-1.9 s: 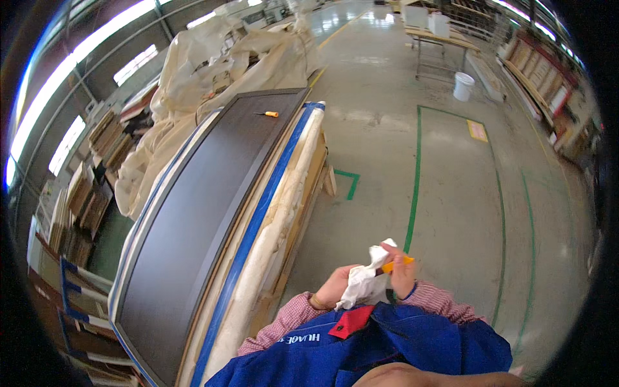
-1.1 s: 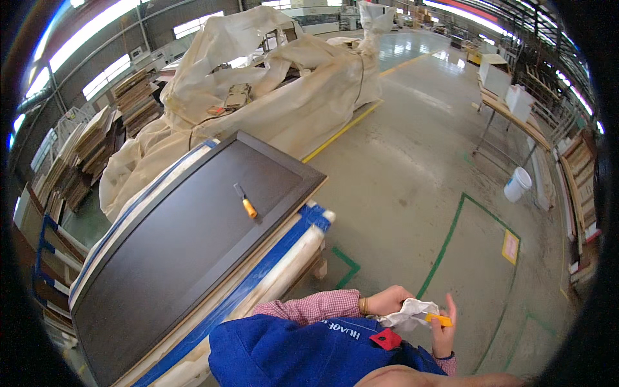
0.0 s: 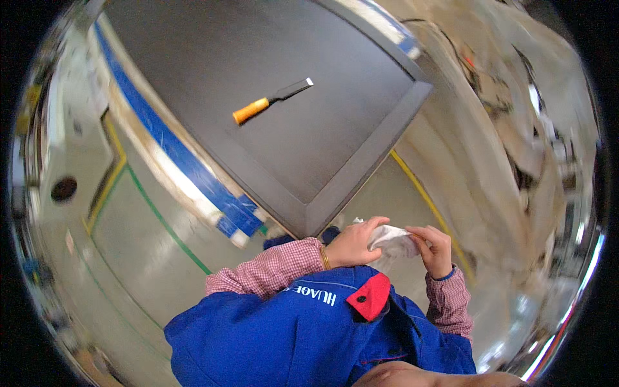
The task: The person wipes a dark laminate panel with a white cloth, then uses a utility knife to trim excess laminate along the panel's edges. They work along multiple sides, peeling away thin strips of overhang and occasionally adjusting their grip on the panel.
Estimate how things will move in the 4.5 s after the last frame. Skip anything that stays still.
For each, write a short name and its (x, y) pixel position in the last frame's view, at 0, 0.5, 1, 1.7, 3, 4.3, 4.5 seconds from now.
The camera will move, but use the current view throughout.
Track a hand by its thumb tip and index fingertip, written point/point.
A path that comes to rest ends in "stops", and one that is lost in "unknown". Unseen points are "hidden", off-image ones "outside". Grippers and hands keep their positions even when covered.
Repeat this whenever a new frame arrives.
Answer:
white cloth: (393, 241) (376, 155) (362, 154) (356, 151) (364, 158) (360, 159) (359, 158)
yellow utility knife: (371, 271) (371, 195) (365, 125) hidden hidden hidden hidden
left hand: (376, 251)/(387, 220) (379, 177)/(368, 155) (365, 193)/(351, 181) (374, 181)/(375, 192) (385, 186)/(387, 194) (381, 184)/(383, 192) (379, 183)/(380, 189)
right hand: (412, 241)/(409, 231) (385, 129)/(371, 129) (369, 135)/(354, 149) (364, 142)/(346, 157) (371, 149)/(354, 164) (366, 152)/(348, 166) (364, 151)/(346, 165)

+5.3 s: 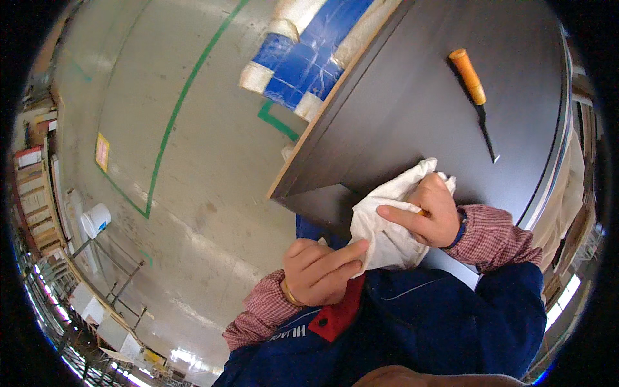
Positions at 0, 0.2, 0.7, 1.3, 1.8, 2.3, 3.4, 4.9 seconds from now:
white cloth: (389, 223) (377, 235) (241, 285) (132, 284) (115, 284) (120, 298) (127, 295) (136, 286)
yellow utility knife: (422, 213) hidden hidden hidden (190, 277) (175, 300) (153, 302) (158, 296)
left hand: (344, 265)/(352, 262) (319, 279)/(332, 279) (253, 340)/(249, 318) (123, 296)/(121, 269) (114, 298)/(103, 265) (127, 309)/(111, 287) (140, 309)/(126, 288) (148, 302)/(135, 280)
right hand: (397, 219)/(375, 214) (397, 233)/(376, 230) (315, 288)/(279, 314) (210, 286)/(159, 300) (219, 287)/(193, 274) (185, 309)/(170, 293) (160, 309)/(147, 290) (165, 303)/(152, 285)

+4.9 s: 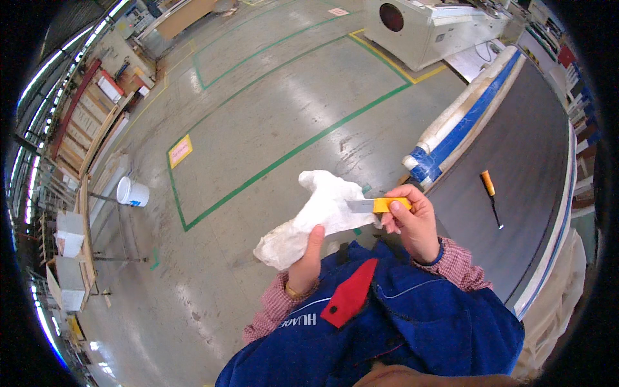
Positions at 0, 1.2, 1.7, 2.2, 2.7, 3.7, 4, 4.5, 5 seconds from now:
white cloth: (314, 216) (224, 244) (231, 248) (233, 247) (235, 252) (266, 246) (271, 251) (275, 238) (267, 232)
yellow utility knife: (378, 205) (325, 137) (351, 95) (341, 166) (413, 225) (397, 225) (395, 225) (370, 221) (366, 217)
left hand: (317, 229)/(312, 214) (221, 260)/(216, 254) (228, 259)/(223, 253) (226, 258)/(225, 251) (226, 260)/(229, 256) (255, 252)/(252, 250) (259, 256)/(257, 255) (270, 244)/(270, 243) (261, 236)/(262, 232)
right hand: (393, 203)/(387, 195) (331, 131)/(332, 133) (356, 89)/(356, 89) (348, 169)/(346, 170) (412, 227)/(409, 229) (397, 230)/(397, 229) (396, 229)/(394, 229) (373, 225)/(370, 226) (369, 222)/(365, 223)

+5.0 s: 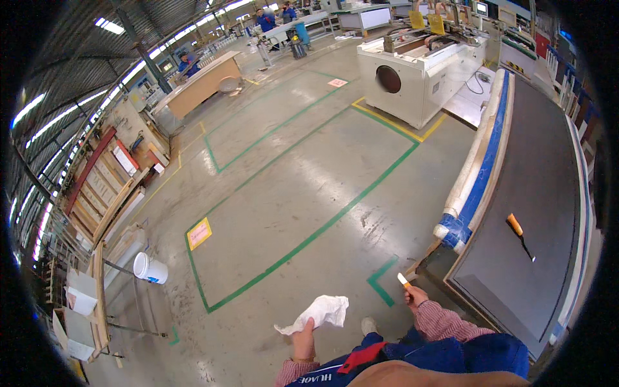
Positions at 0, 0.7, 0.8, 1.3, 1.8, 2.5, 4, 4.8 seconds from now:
white cloth: (315, 314) (329, 306) (331, 311) (339, 312) (345, 302) (327, 301) (392, 295) (394, 296)
yellow utility knife: (405, 283) (388, 302) (387, 307) (386, 315) (388, 308) (419, 312) (473, 277) (475, 274)
left hand: (310, 319)/(309, 315) (320, 321)/(314, 303) (326, 328)/(320, 308) (340, 344)/(329, 315) (351, 309)/(347, 295) (315, 303)/(307, 287) (385, 290)/(381, 281) (388, 290)/(384, 283)
right hand: (408, 287)/(405, 289) (395, 305)/(389, 302) (395, 315)/(389, 310) (394, 321)/(386, 315) (391, 314)/(385, 306) (419, 313)/(407, 314) (477, 273)/(472, 276) (478, 270)/(473, 273)

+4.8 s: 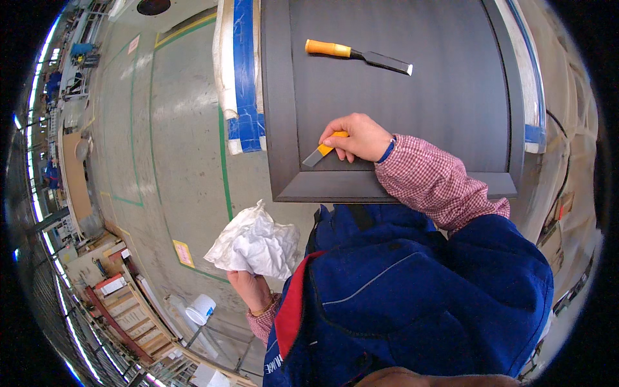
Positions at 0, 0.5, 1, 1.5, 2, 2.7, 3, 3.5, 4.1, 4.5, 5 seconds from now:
white cloth: (253, 245) (277, 178) (284, 165) (284, 162) (275, 164) (285, 161) (287, 163) (252, 195) (355, 194) (476, 179) (484, 178)
yellow utility knife: (325, 148) (367, 141) (376, 136) (373, 135) (377, 132) (378, 133) (368, 132) (456, 165) (489, 231) (528, 197) (536, 171)
left hand: (238, 253)/(236, 242) (273, 182)/(274, 172) (284, 177)/(287, 174) (284, 175)/(288, 171) (270, 161)/(277, 154) (290, 173)/(297, 167) (300, 167)/(289, 164) (220, 194)/(220, 185) (330, 178)/(335, 167) (474, 168)/(476, 159) (496, 183)/(498, 176)
right hand: (325, 141)/(324, 146) (374, 137)/(365, 137) (383, 135)/(375, 132) (380, 133)/(373, 131) (385, 131)/(377, 127) (385, 130)/(378, 126) (376, 130)/(369, 126) (452, 175)/(451, 166) (487, 234)/(482, 226) (522, 201)/(517, 198) (533, 176)/(527, 176)

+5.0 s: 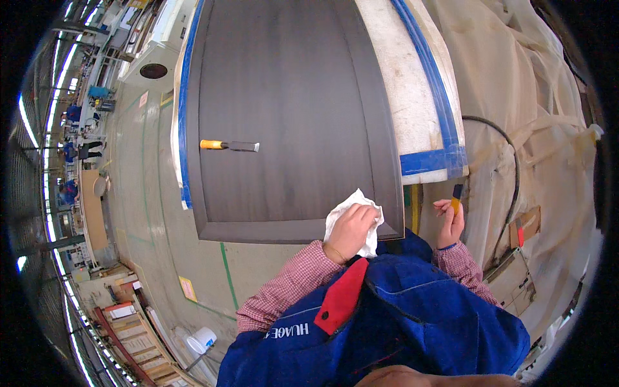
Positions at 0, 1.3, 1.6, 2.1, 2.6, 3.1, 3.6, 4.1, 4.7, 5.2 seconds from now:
white cloth: (354, 221) (394, 216) (443, 128) (414, 102) (434, 113) (434, 113) (434, 113) (434, 113) hidden hidden
yellow utility knife: (457, 199) (425, 177) (472, 108) (422, 57) (232, 184) (201, 153) (146, 174) (152, 124) (157, 63) (151, 44)
left hand: (376, 224)/(376, 217) (391, 192)/(391, 182) (371, 195)/(368, 188) (217, 383)/(215, 373) outside (131, 320)/(132, 303) (205, 289)/(205, 289) (121, 187)/(124, 184) (134, 120)/(134, 120) (136, 77)/(137, 77)
right hand: (450, 207)/(443, 208) (398, 208)/(413, 184) (451, 123)/(461, 112) (425, 73)/(427, 62) (243, 194)/(237, 185) (203, 154)/(200, 149) (148, 177)/(153, 175) (153, 129)/(158, 129) (156, 65)/(159, 66) (150, 44)/(151, 43)

